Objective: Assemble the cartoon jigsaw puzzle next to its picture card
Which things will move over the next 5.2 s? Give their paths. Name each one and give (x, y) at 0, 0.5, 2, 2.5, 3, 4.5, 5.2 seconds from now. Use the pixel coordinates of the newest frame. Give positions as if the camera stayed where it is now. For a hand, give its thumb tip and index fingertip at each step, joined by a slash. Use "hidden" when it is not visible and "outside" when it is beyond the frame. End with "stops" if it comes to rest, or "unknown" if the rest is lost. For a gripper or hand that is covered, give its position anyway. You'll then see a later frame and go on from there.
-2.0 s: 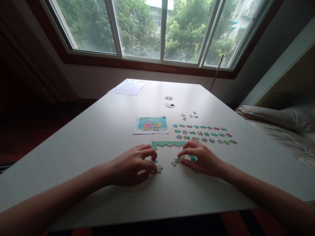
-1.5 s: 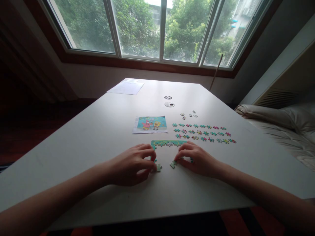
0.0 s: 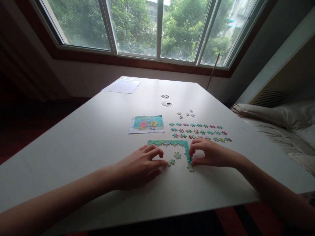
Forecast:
light green edge piece: (171, 163) (171, 163) (182, 165) (187, 165) stops
left hand: (159, 171)/(168, 166) (168, 165)/(173, 159) (183, 171)/(183, 163) (188, 172)/(186, 164) (185, 178)/(185, 171) (175, 155)/(181, 151) (175, 161)/(175, 157)
right hand: (193, 165)/(193, 160) (193, 165)/(193, 160) (194, 168)/(193, 162) (194, 168)/(191, 164) (194, 167)/(188, 166) (194, 162)/(190, 163) (194, 163)/(190, 164)

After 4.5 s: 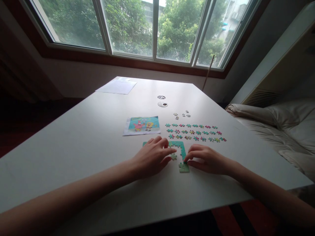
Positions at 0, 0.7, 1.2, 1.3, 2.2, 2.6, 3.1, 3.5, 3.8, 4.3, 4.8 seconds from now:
partly assembled puzzle border: (170, 144) (170, 144) (170, 144) (170, 144) (170, 144) (162, 144) (161, 147) (161, 147) (162, 147) (159, 145) (159, 145)
light green edge piece: (174, 157) (170, 159) (177, 168) (177, 168) (177, 169) stops
left hand: (170, 157)/(176, 153) (171, 163)/(171, 158) (177, 172)/(177, 167) (177, 171)/(176, 167) (150, 166)/(154, 146) (143, 174)/(147, 145) (139, 178)/(144, 147) (139, 180)/(146, 147) (139, 180)/(145, 147) (140, 164)/(145, 144) (140, 158)/(146, 145)
right hand: (189, 164)/(185, 164) (189, 165)/(185, 165) (189, 166)/(185, 166) (189, 168)/(184, 167) (188, 166)/(183, 157) (186, 168)/(179, 148) (187, 170)/(180, 146) (187, 171)/(179, 146) (188, 170)/(179, 146) (193, 133)/(189, 130) (189, 116)/(188, 116)

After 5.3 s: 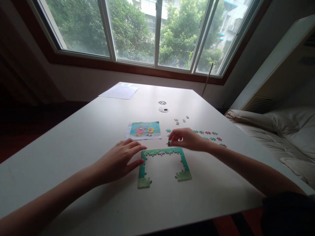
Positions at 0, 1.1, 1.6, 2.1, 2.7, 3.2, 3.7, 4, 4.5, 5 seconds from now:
green edge piece with dark spot: (169, 143) (156, 165) stops
green and white edge piece: (184, 121) (185, 120) (177, 125) (163, 163) stops
green edge piece with purple and yellow: (178, 123) (178, 123) (178, 123) (178, 123) (178, 123) (178, 124) (173, 140) (172, 161) stops
left hand: (143, 160)/(148, 150) (148, 172)/(155, 169) (150, 176)/(159, 170) (149, 176)/(157, 171) (148, 176)/(156, 172) (149, 175)/(157, 171) (148, 175)/(155, 172) (148, 175)/(157, 170) (144, 173)/(149, 170) (145, 178)/(150, 156)
right hand: (171, 145)/(171, 142) (184, 122)/(183, 121) (177, 130)/(177, 128) (164, 164)/(162, 161) (178, 125)/(178, 124) (178, 127)/(179, 125) (175, 142)/(173, 137) (174, 163)/(172, 160) (175, 160)/(174, 160) (175, 166)/(174, 161)

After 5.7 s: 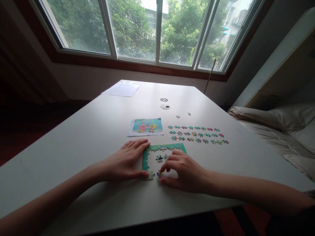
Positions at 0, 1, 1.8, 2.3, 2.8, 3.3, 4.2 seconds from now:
green and yellow edge piece: (178, 117) (178, 117) (178, 117) (178, 117) (178, 117) (178, 117) (160, 170)
right hand: (162, 181)/(162, 174) (156, 177)/(155, 175) (165, 174)/(164, 172) (165, 174)/(164, 172) (182, 127)/(181, 127) (178, 117)/(178, 116) (162, 172)/(162, 170)

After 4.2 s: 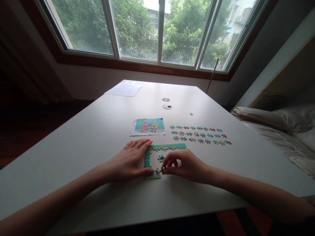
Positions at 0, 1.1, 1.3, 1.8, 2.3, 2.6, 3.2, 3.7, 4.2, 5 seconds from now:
green and white edge piece: (168, 158) (168, 158) (168, 158) (168, 158) (168, 158) (168, 158) (169, 159) (171, 159) (167, 171) (166, 172)
left hand: (154, 170)/(153, 142) (154, 171)/(153, 142) (155, 169)/(153, 142) (154, 168)/(153, 143) (154, 173)/(153, 143) (154, 172)/(153, 143) (152, 169)/(158, 158) (152, 168)/(160, 158) (153, 185)/(163, 177) (153, 188)/(162, 178)
right hand: (164, 172)/(164, 170) (165, 173)/(164, 175) (172, 164)/(172, 166) (185, 164)/(181, 151) (188, 170)/(183, 152) (183, 165)/(180, 153) (171, 163)/(168, 156) (172, 161)/(172, 158) (168, 170)/(167, 168) (169, 176)/(168, 171)

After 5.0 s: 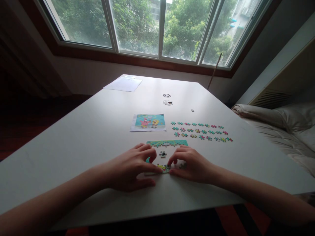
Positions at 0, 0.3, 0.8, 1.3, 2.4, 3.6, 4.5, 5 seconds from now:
green edge piece with dark spot: (163, 155) (163, 155) (163, 155) (163, 154) (174, 170) stops
left hand: (154, 184)/(164, 175) (155, 184)/(163, 175) (154, 182)/(163, 175) (153, 177)/(164, 175) (154, 179)/(163, 175) (164, 181)/(169, 172) (155, 165)/(162, 158) (155, 165)/(161, 160)
right hand: (171, 173)/(169, 168) (171, 173)/(169, 168) (168, 154)/(167, 153) (167, 155)/(168, 154) (178, 169)/(179, 170) (187, 169)/(187, 167) (197, 113)/(195, 110) (194, 111)/(194, 111)

